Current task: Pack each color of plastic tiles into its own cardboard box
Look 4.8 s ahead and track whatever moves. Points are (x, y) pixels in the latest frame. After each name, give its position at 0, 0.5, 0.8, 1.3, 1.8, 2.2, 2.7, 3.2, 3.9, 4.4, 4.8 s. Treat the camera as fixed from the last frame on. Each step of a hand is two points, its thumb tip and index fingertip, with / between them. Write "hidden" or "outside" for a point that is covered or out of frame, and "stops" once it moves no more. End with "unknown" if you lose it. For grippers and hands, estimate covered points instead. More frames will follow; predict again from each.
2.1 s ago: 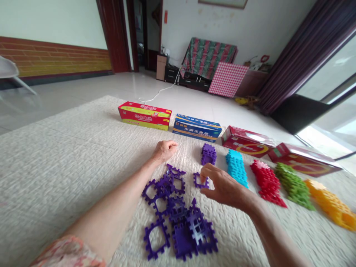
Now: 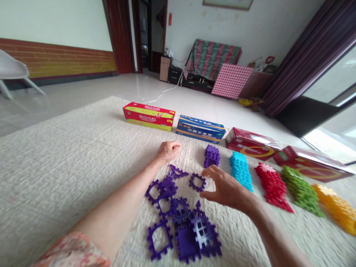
purple square frame tile: (197, 182) (203, 184) (209, 171) (201, 183) (212, 163) (211, 166) (211, 166) (211, 166) (211, 166) hidden hidden
purple patterned square tile: (167, 187) (167, 187) (167, 187) (167, 187) (167, 187) (167, 187) (167, 187) (169, 185) (196, 184) (211, 169) (212, 168)
right hand: (204, 190)/(202, 176) (208, 192)/(196, 177) (206, 174)/(209, 159) (203, 190)/(203, 173) (213, 170)/(210, 154) (211, 170)/(211, 155) (189, 183)/(180, 179) (183, 192)/(165, 178) (209, 194)/(191, 179) (214, 177)/(210, 162) (214, 174)/(210, 161)

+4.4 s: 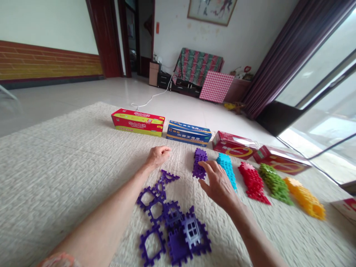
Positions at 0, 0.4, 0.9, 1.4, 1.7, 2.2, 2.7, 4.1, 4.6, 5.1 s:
purple solid square tile: (179, 246) (179, 246) (179, 246) (179, 243) (177, 241) (179, 214) (170, 182) (165, 180) stops
purple round-hole square tile: (152, 245) (152, 245) (152, 245) (152, 245) (153, 230) (153, 211) (153, 196) stops
left hand: (167, 153)/(171, 151) (167, 153)/(171, 151) (167, 160)/(171, 157) (167, 225)/(166, 185) outside/(166, 201) (169, 226)/(169, 187) (173, 169)/(174, 161) (171, 155)/(173, 157) (170, 155)/(173, 156) (167, 152)/(170, 151)
right hand: (203, 179)/(198, 164) (202, 176)/(198, 164) (193, 189)/(188, 183) (188, 233)/(190, 206) outside/(191, 217) (186, 233)/(185, 207) (176, 192)/(179, 170) (198, 178)/(200, 160) (200, 181)/(197, 163) (170, 193)/(166, 179)

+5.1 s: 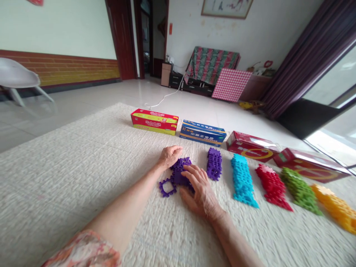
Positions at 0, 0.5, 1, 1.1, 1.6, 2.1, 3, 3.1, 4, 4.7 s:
purple solid square tile: (179, 177) (206, 172) (214, 184) (213, 186) (214, 177) (214, 175) (213, 176) (213, 176) hidden hidden
purple window tile: (193, 183) (193, 183) (193, 183) (193, 183) (193, 183) (193, 183) (192, 192) (192, 192) (214, 181) (215, 179)
right hand: (184, 189)/(181, 175) (212, 177)/(210, 167) (212, 189)/(215, 177) (211, 192)/(216, 177) (215, 185)/(216, 169) (214, 183)/(212, 171) (199, 191)/(196, 187) (197, 195)/(196, 185) (216, 191)/(214, 175) (209, 193)/(201, 182)

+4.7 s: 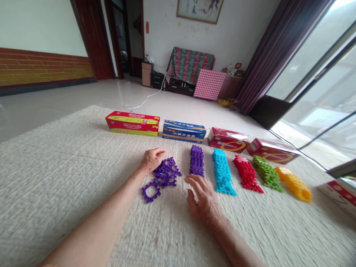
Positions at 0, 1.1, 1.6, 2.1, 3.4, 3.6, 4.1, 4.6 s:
purple window tile: (162, 177) (162, 177) (162, 177) (156, 183) (173, 185) (174, 184) (194, 187) (197, 181)
purple triangle tile: hidden (176, 181) (171, 197) (169, 204) stops
right hand: (192, 190)/(184, 180) (179, 182)/(175, 171) (173, 190)/(164, 187) (167, 186)/(158, 182) (179, 178)/(173, 179) (178, 180)/(173, 174) (201, 187)/(197, 182) (204, 181)/(200, 174)

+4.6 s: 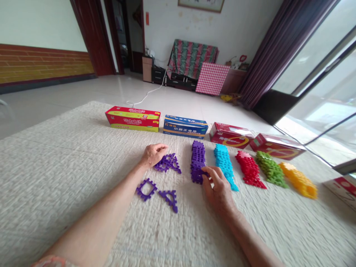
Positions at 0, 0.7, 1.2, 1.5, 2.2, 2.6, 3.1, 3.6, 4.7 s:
purple window tile: (162, 164) (162, 164) (162, 164) (162, 164) (164, 168) (164, 169) (162, 170) (197, 176) (194, 175)
left hand: (167, 150)/(168, 149) (163, 146)/(166, 146) (164, 147)/(167, 146) (164, 147)/(167, 146) (163, 147)/(167, 146) (164, 147)/(167, 146) (164, 148)/(168, 146) (165, 148)/(167, 147) (157, 144)/(163, 141)
right hand: (205, 176)/(202, 170) (180, 181)/(173, 176) (170, 171)/(163, 168) (168, 170)/(162, 168) (173, 172)/(170, 162) (170, 177)/(165, 165) (166, 178)/(164, 166) (202, 187)/(200, 174) (184, 184)/(174, 178)

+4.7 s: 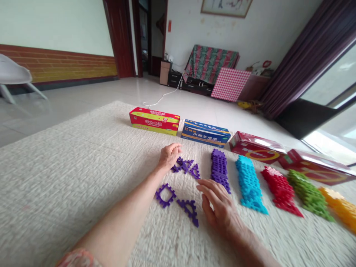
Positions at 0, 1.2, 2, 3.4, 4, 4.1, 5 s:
purple square frame tile: (177, 165) (186, 191) (189, 193) (224, 198) (222, 192) (222, 192) (222, 189)
left hand: (177, 148)/(181, 146) (174, 147)/(175, 139) (175, 147)/(176, 140) (178, 148)/(178, 141) stops
right hand: (206, 197)/(196, 189) (193, 200)/(186, 192) (192, 202)/(192, 187) (226, 208)/(224, 196) (225, 202)/(221, 194) (225, 201)/(222, 194) (224, 199)/(221, 191)

